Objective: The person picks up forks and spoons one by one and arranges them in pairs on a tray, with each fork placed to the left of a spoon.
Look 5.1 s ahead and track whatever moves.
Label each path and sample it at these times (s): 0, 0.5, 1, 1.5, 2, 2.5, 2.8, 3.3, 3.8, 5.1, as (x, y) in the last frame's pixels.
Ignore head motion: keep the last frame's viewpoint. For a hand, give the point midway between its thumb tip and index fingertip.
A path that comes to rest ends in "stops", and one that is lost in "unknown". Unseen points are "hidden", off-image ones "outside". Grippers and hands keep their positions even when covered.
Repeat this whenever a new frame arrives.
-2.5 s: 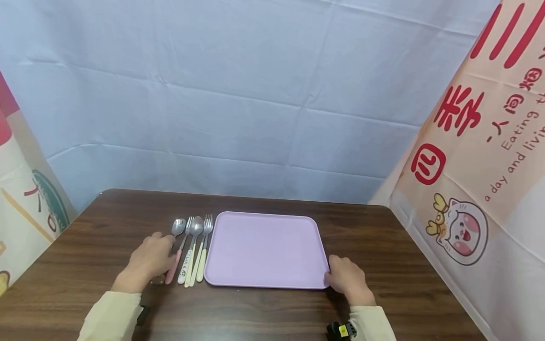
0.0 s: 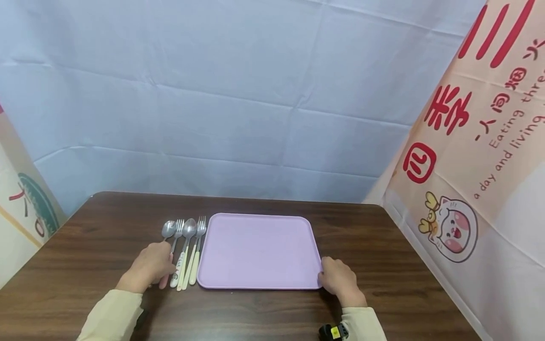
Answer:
pink-handled fork: (172, 254) (172, 253) (170, 245) (174, 246) (183, 247) (197, 246) (204, 246) (210, 247) (213, 248) (214, 249)
left hand: (175, 268) (176, 267) (174, 261) (178, 261) (187, 262) (199, 259) (208, 258) (215, 261) stops

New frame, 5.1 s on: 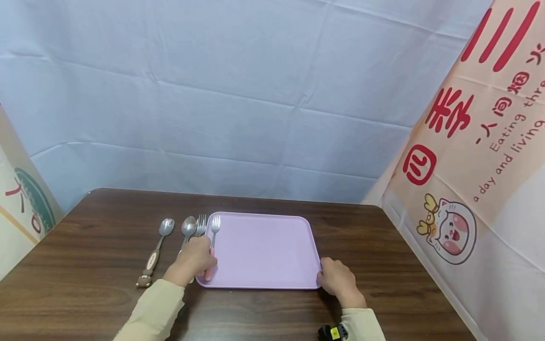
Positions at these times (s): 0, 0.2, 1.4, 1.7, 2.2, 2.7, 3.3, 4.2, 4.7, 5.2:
left hand: (216, 262) (217, 261) (222, 263) (217, 261) (200, 254) (187, 254) (170, 256) (163, 262) stops

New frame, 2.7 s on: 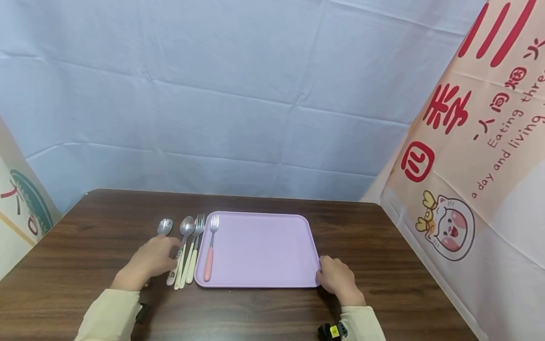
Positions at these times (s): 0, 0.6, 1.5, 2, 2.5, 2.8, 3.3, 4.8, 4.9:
spoon with brown bear handle: (154, 252) (154, 252) (153, 253) (153, 253) (150, 251) (147, 247) (149, 249) (188, 247) (190, 246)
left hand: (185, 254) (168, 257) (162, 263) (161, 263) (159, 263) (157, 259) (159, 259) (199, 257) (201, 257)

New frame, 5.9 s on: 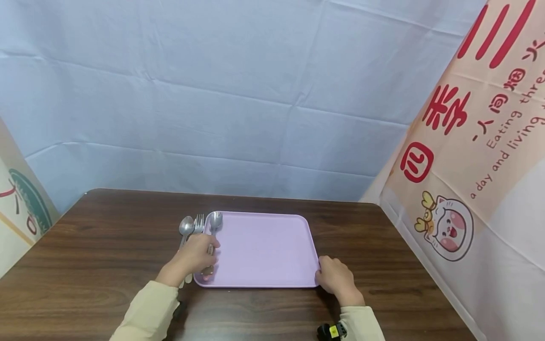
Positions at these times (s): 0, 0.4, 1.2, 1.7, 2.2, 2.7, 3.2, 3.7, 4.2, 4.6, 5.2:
spoon with brown bear handle: (211, 244) (215, 244) (224, 246) stops
left hand: (222, 253) (227, 253) (234, 256) (238, 256) (234, 258) (234, 256) (234, 255) (236, 254) (234, 258) (232, 258) (222, 256)

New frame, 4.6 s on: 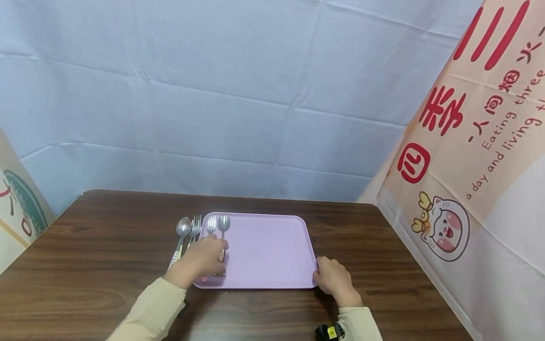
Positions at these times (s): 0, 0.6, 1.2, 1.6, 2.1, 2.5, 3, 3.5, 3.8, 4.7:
left hand: (230, 259) (219, 257) (203, 253) (200, 254) (196, 258) (192, 261) (189, 264) stops

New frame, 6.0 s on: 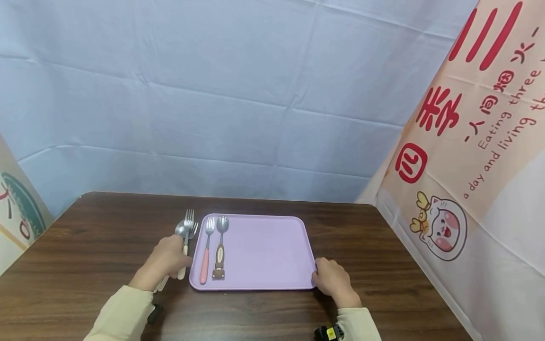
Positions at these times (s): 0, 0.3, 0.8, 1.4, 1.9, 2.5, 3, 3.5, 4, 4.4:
cream-handled fork: (186, 244) (192, 244) (207, 244) (224, 245) (234, 244) (240, 248) stops
left hand: (191, 260) (198, 259) (212, 258) (228, 258) (238, 258) (246, 261) stops

